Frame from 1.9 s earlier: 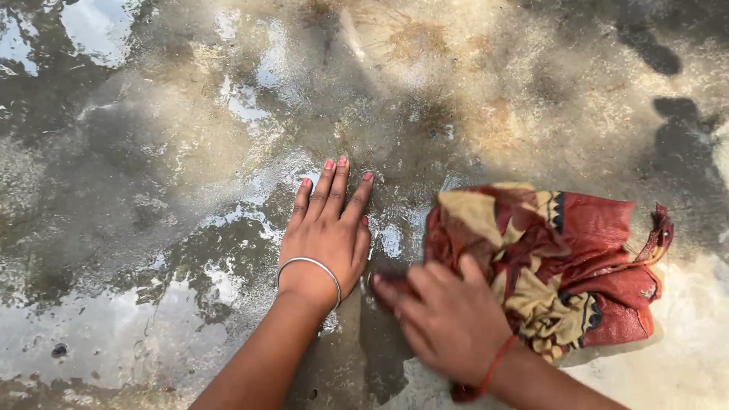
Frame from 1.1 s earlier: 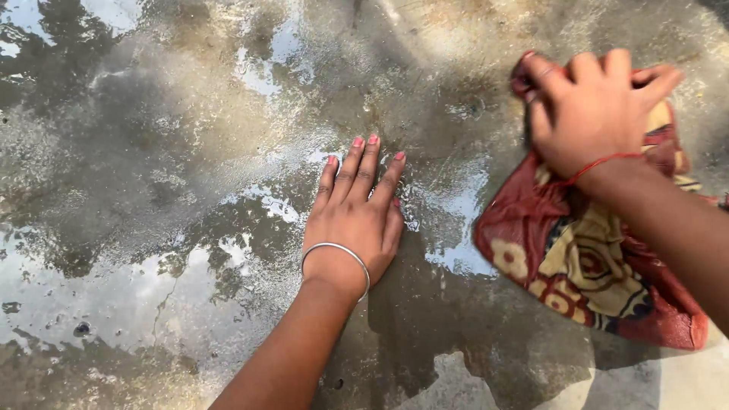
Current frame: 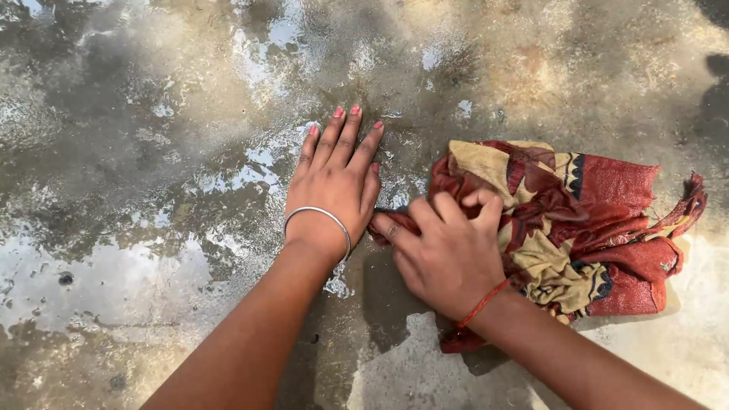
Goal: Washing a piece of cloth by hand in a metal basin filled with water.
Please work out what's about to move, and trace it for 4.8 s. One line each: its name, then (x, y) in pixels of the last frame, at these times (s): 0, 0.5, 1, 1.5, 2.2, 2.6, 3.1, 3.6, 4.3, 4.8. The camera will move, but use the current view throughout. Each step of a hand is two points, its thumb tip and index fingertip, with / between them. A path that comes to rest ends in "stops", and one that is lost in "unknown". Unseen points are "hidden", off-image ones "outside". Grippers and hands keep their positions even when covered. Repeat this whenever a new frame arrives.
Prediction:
red and beige patterned cloth: (552, 233) (563, 192) (565, 197) (566, 220) (612, 208) (570, 197) (581, 201) (628, 153) (465, 172) (458, 145)
left hand: (371, 173)/(376, 124) (367, 175)/(370, 127) (370, 175)/(373, 128) (369, 175)/(375, 128) (373, 181)/(376, 136) (367, 181)/(371, 133) (368, 179)/(370, 135) (375, 182)/(375, 130) (441, 194)/(445, 125) (462, 160)/(499, 88)
right hand: (401, 249)/(383, 219) (539, 61)/(533, 52) (475, 94)/(472, 72) (431, 233)/(412, 202) (548, 134)/(606, 63) (409, 213)/(416, 144) (514, 229)/(501, 185) (557, 99)/(642, 44) (454, 155)/(459, 105) (491, 124)/(499, 83)

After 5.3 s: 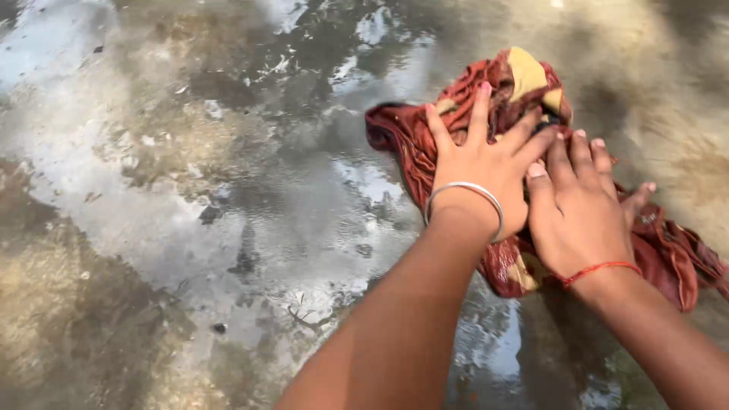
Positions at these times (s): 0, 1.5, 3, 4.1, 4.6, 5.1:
red and beige patterned cloth: (530, 177) (118, 258) (273, 185) (158, 354) (139, 377) (133, 390)
left hand: (525, 180)/(551, 130) (148, 267)/(97, 220) (278, 221)/(264, 158) outside/(127, 338) outside/(113, 358) outside/(101, 387)
right hand: (537, 175)/(561, 136) (128, 263)/(130, 229) (287, 207)/(282, 157) (207, 349)/(166, 308) outside/(132, 350) outside/(142, 360)

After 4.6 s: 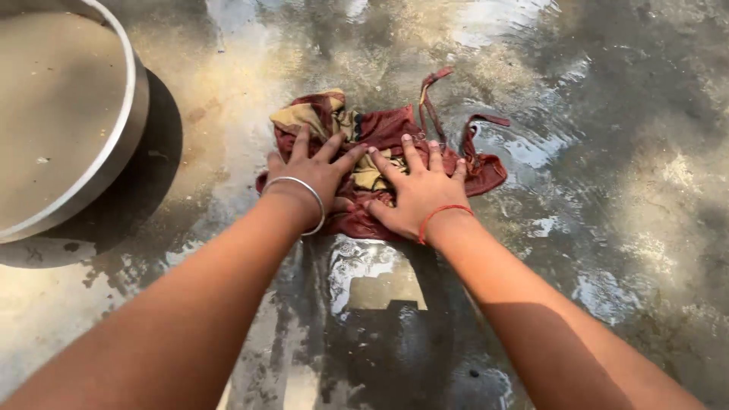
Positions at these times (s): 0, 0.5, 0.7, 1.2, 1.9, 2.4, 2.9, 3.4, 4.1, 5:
red and beige patterned cloth: (370, 165) (364, 168) (359, 174) (339, 173) (346, 173) (415, 203) (507, 348) (381, 286) (439, 304) (393, 276)
left hand: (348, 208)/(364, 145) (340, 226)/(349, 153) (331, 224)/(341, 161) (330, 231)/(336, 172) (333, 198)/(337, 142) (402, 249)/(425, 195) (465, 401)/(517, 368) (359, 285)/(397, 230) (426, 312)/(456, 271) (380, 226)/(380, 206)
right hand: (369, 208)/(375, 149) (363, 220)/(365, 160) (351, 230)/(355, 167) (340, 256)/(339, 189) (309, 235)/(336, 181) (400, 264)/(426, 216) (442, 398)/(495, 362) (336, 326)/(366, 274) (416, 331)/(448, 290) (328, 282)/(389, 224)

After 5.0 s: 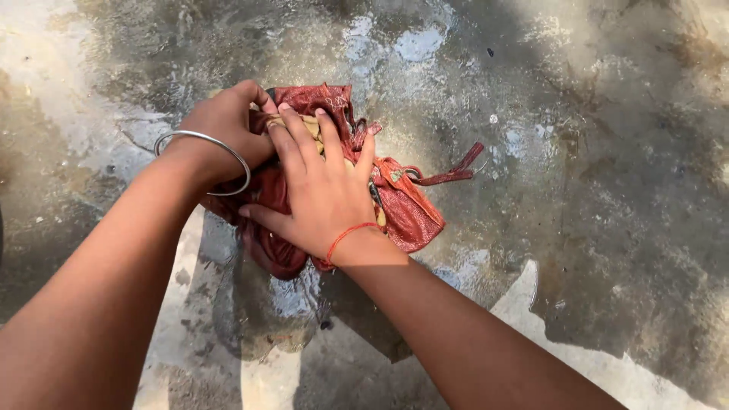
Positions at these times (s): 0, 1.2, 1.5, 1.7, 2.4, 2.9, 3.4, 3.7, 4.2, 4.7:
red and beige patterned cloth: (319, 177) (508, 109) (341, 135) (304, 156) (456, 120) (483, 166) (312, 170) (298, 130) (276, 18) (290, 46)
left hand: (278, 134)/(267, 114) (396, 134)/(398, 78) (329, 126)/(309, 54) (295, 147)/(268, 89) (453, 158)/(449, 96) (396, 190)/(399, 135) (274, 183)/(249, 139) (277, 138)/(248, 94) (239, 0)/outside (237, 29)/(223, 37)
right hand: (251, 215)/(280, 120) (429, 130)/(482, 82) (292, 209)/(313, 128) (260, 252)/(268, 186) (484, 162)/(494, 113) (419, 193)/(452, 148) (270, 256)/(260, 179) (277, 202)/(269, 142) (243, 63)/outside unknown

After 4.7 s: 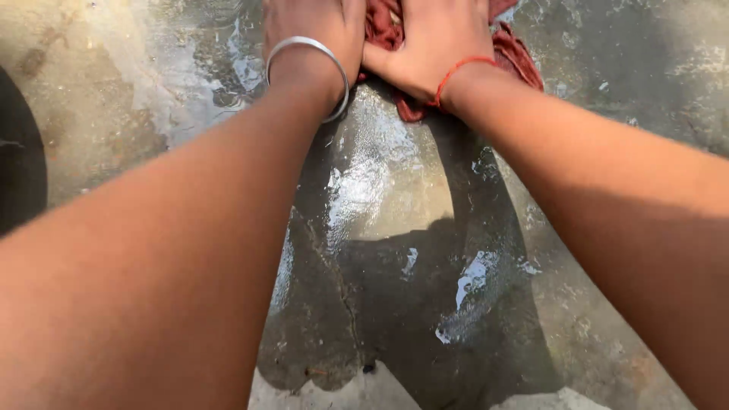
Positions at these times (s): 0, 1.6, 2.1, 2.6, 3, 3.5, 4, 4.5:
red and beige patterned cloth: (404, 28) hidden hidden (426, 35) (420, 182) (415, 262) (401, 31) outside

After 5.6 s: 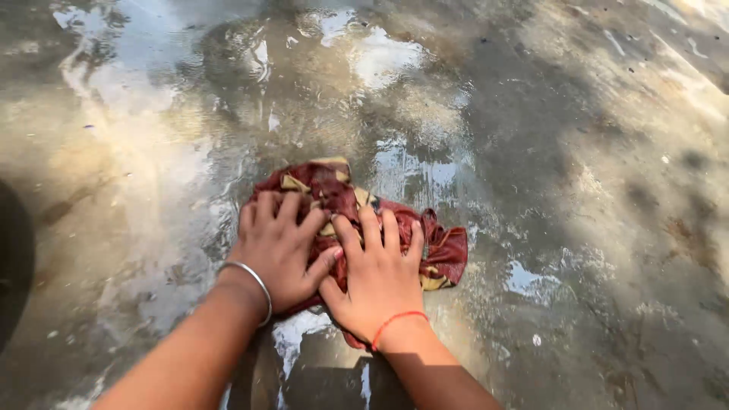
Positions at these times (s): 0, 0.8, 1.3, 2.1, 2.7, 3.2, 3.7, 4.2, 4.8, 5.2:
red and beige patterned cloth: (347, 245) outside (345, 229) (354, 126) (428, 237) (666, 332) outside outside outside (674, 407)
left hand: (333, 256)/(317, 218) outside/(305, 392) (340, 241)/(321, 190) (346, 128)/(335, 96) (432, 249)/(419, 204) (669, 349)/(663, 300) outside/(703, 402) outside/(721, 395) (708, 392)/(722, 365) outside/(685, 398)
right hand: (327, 276)/(343, 215) outside/(329, 393) (336, 262)/(341, 193) (341, 146)/(347, 99) (420, 274)/(427, 213) (645, 364)/(681, 315) outside outside (697, 409)/outside outside/(680, 407)

